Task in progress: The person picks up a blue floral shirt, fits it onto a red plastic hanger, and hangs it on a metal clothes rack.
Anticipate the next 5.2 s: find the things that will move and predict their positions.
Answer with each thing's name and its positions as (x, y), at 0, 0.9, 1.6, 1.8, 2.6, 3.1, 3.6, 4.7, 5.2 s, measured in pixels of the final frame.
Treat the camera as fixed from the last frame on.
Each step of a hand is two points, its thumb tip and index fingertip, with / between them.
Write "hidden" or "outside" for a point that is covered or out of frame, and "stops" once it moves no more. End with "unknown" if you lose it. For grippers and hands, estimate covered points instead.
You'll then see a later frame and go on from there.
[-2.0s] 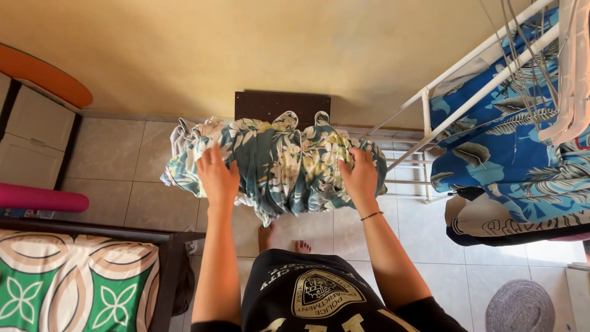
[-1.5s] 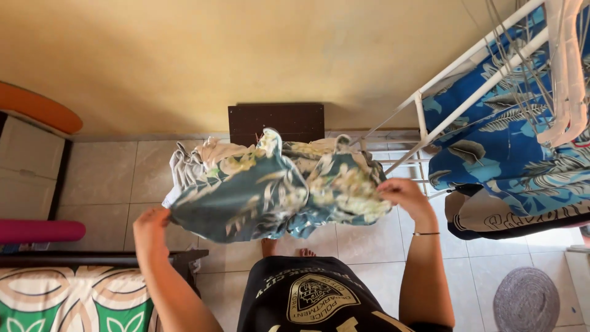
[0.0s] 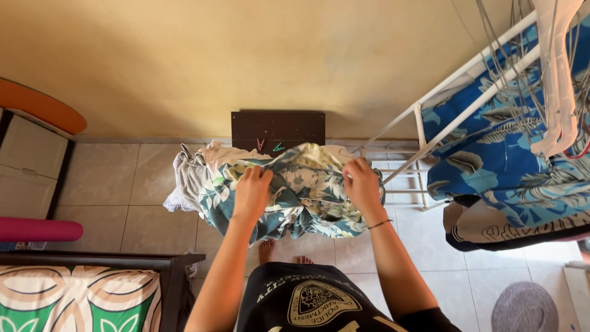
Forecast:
teal floral shirt: (297, 196) (359, 239) (432, 300) (446, 303) (499, 243) (465, 203) (470, 184) (472, 214) (563, 247)
white wire hanger: hidden hidden hidden hidden (487, 50) (487, 50) (491, 49) (518, 148) (529, 221)
left hand: (263, 183)/(268, 179) (307, 248)/(316, 237) (369, 293)/(382, 285) (401, 274)/(405, 274) (464, 242)/(474, 226) (475, 174)/(479, 154) (476, 159)/(477, 134) (468, 192)/(475, 170) (546, 244)/(561, 213)
right hand: (346, 173)/(345, 176) (411, 242)/(413, 254) (496, 322)/outside (518, 298)/(513, 304) (529, 239)/(526, 229) (557, 147)/(543, 139) (541, 108)/(528, 102) outside/(579, 171) outside

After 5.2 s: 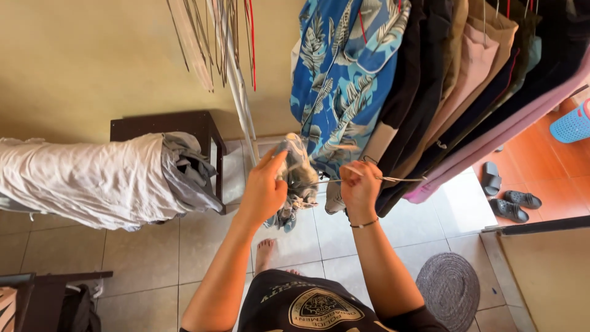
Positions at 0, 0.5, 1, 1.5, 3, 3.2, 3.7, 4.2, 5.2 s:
teal floral shirt: (295, 183) (303, 194) (300, 185) (286, 182) (303, 200) (302, 205) (301, 199) (304, 195) (261, 184)
white wire hanger: (355, 179) (341, 169) (316, 155) (306, 161) (346, 188) (354, 189) (351, 194) (309, 166) (240, 156)
left hand: (277, 182)/(288, 151) (242, 178)/(257, 154) (270, 177)/(277, 152) (248, 165)/(256, 144) (247, 195)/(254, 202) (241, 206)/(250, 210) (225, 167)/(229, 171) (299, 167)/(298, 151) (211, 139)/(211, 124)
right hand: (351, 166)/(357, 182) (344, 164)/(359, 179) (304, 168)/(305, 150) (299, 164)/(302, 151) (354, 178)/(357, 174) (366, 171)/(371, 167) (366, 186)/(371, 190) (305, 167)/(307, 163) (357, 197)/(357, 186)

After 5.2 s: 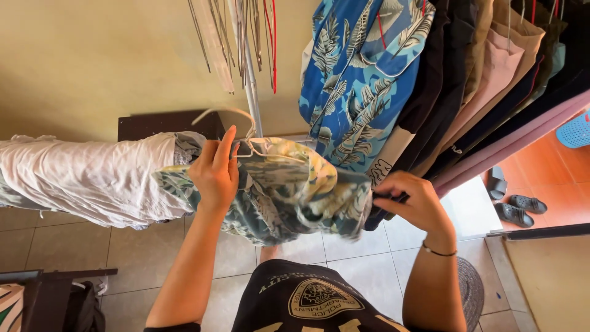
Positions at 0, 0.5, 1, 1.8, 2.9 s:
teal floral shirt: (281, 189) (290, 191) (313, 197) (332, 189) (361, 61)
white wire hanger: (254, 159) (267, 165) (297, 170) (342, 156) outside
left hand: (232, 143)/(232, 128) (253, 152)/(255, 141) (290, 160)/(296, 149) (240, 136)/(249, 134) (407, 40)/(397, 3)
right hand: (376, 203)/(376, 192) (358, 204)/(366, 196) (382, 202)/(398, 215) (423, 207)/(443, 222) (400, 55)/(389, 85)

